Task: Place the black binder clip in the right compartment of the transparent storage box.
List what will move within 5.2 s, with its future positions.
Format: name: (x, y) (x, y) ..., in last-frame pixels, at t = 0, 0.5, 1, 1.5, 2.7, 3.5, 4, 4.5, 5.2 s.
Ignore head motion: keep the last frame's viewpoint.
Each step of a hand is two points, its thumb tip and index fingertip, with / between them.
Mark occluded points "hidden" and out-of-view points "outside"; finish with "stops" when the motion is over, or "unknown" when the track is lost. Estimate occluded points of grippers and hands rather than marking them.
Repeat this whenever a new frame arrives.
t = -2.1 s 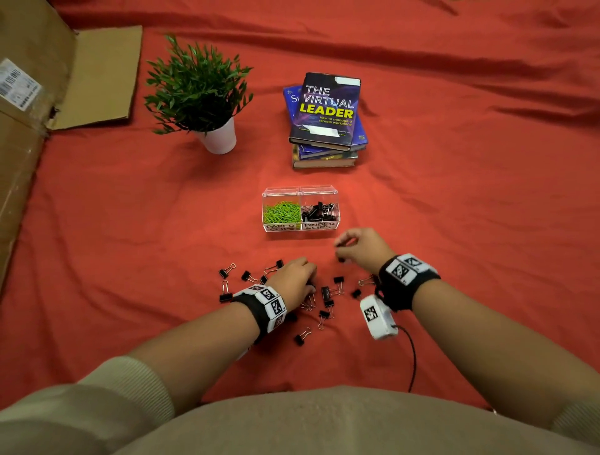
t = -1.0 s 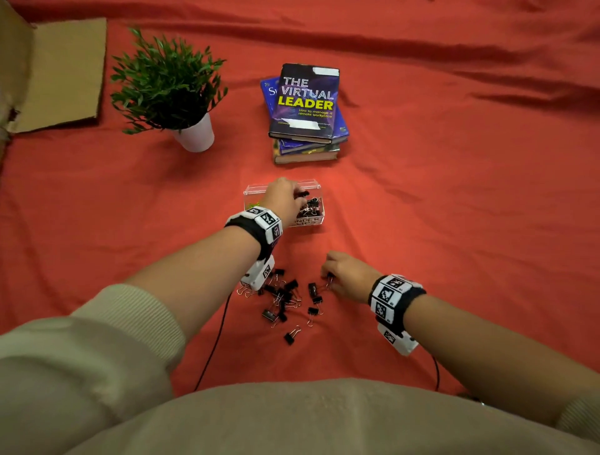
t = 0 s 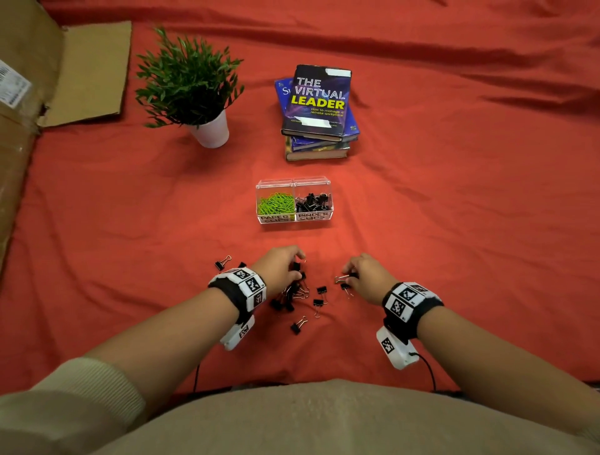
black binder clip: (349, 276) (345, 284) (320, 191) hidden hidden hidden hidden hidden hidden
black binder clip: (319, 303) (319, 303) (319, 303) (319, 303) (319, 303) (319, 303) (314, 299) (315, 280) (313, 278)
black binder clip: (295, 266) (302, 274) (302, 271) (303, 268) (287, 277) (273, 256) (271, 260) (266, 259) (304, 184)
left hand: (301, 275)/(305, 257) (302, 279)/(299, 269) (296, 276)/(300, 269) (298, 270)/(303, 263) (285, 281)/(295, 272) (276, 259)/(278, 241) (273, 265)/(273, 257) (273, 263)/(270, 256) (311, 188)/(308, 179)
right hand: (351, 279)/(345, 273) (345, 292)/(342, 284) (317, 200)/(314, 197) (357, 264)/(358, 257) (328, 294)/(320, 289) (328, 291)/(325, 290) (317, 302)/(311, 297) (319, 211)/(318, 210) (318, 273)/(311, 273)

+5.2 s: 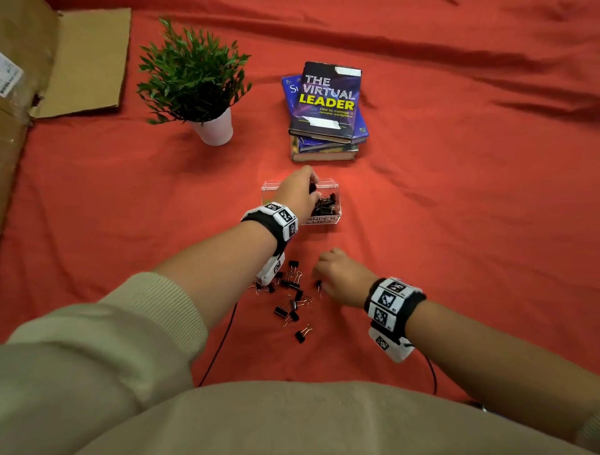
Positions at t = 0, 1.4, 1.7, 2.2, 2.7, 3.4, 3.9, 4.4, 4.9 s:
black binder clip: (319, 284) (311, 236) (321, 203) hidden hidden hidden hidden hidden hidden
black binder clip: (223, 268) (223, 268) (222, 267) (228, 269) (222, 286) hidden hidden hidden hidden
black binder clip: hidden hidden (221, 298) (221, 298) (221, 298) (227, 298) (265, 243) (319, 203) hidden
black binder clip: hidden hidden (243, 271) (242, 272) (255, 281) (324, 200) hidden hidden hidden
black binder clip: hidden (267, 277) (256, 283) (256, 283) (257, 282) (325, 199) hidden hidden hidden
black binder clip: hidden (298, 287) (298, 287) (298, 287) (298, 287) (298, 287) (297, 284) (327, 260) (329, 200)
left hand: (320, 192)/(317, 183) (265, 277)/(268, 268) (215, 267)/(219, 253) (227, 275)/(226, 265) (225, 286)/(225, 275) (235, 299)/(228, 291) (274, 247)/(271, 242) (320, 208)/(319, 196) (309, 217)/(313, 208)
right hand: (325, 281)/(317, 280) (306, 242)/(307, 239) (319, 210)/(321, 203) (249, 293)/(240, 261) (255, 291)/(249, 278) (320, 208)/(322, 198) (299, 291)/(294, 280) (321, 266)/(318, 264) (337, 204)/(331, 203)

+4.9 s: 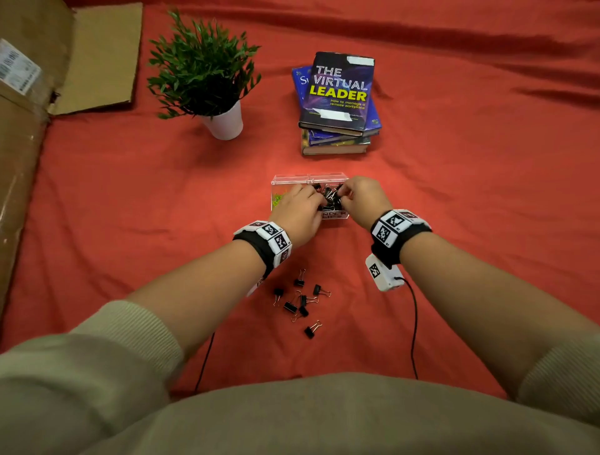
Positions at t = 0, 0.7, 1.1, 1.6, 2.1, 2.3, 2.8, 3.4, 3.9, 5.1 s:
black binder clip: (318, 290) (317, 285) (309, 297) (324, 279) (336, 190) hidden hidden hidden hidden hidden
black binder clip: (303, 311) (303, 311) (303, 311) (303, 311) (303, 311) (303, 311) (303, 311) (303, 311) (303, 311) (319, 320)
left hand: (318, 212)/(323, 203) (278, 297)/(279, 289) (269, 305)/(283, 296) (274, 293)/(281, 285) (296, 307)/(291, 291) (291, 303)/(289, 288) (283, 302)/(284, 289) (298, 307)/(290, 295) (291, 304)/(284, 297) (280, 306)/(282, 293)
right hand: (348, 199)/(341, 197) (317, 294)/(309, 287) (311, 304)/(301, 295) (324, 289)/(319, 287) (330, 197)/(330, 192) (309, 250)/(297, 245) (312, 294)/(308, 287) (315, 337)/(311, 323) (308, 303)/(309, 307) (317, 333)/(316, 323)

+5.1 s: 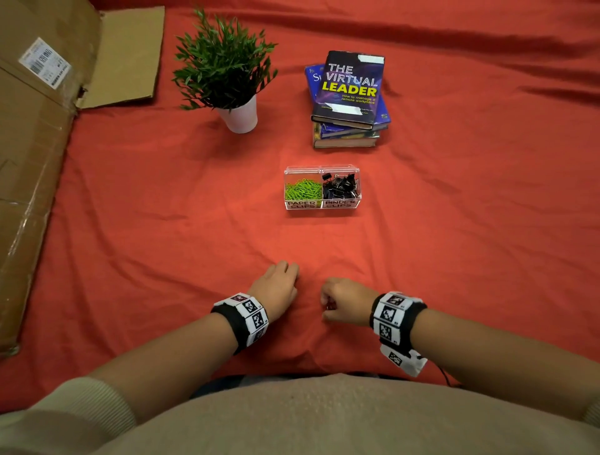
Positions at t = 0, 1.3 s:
black binder clip: (328, 302) (338, 181)
right hand: (327, 314)/(326, 305) (353, 191)/(339, 185)

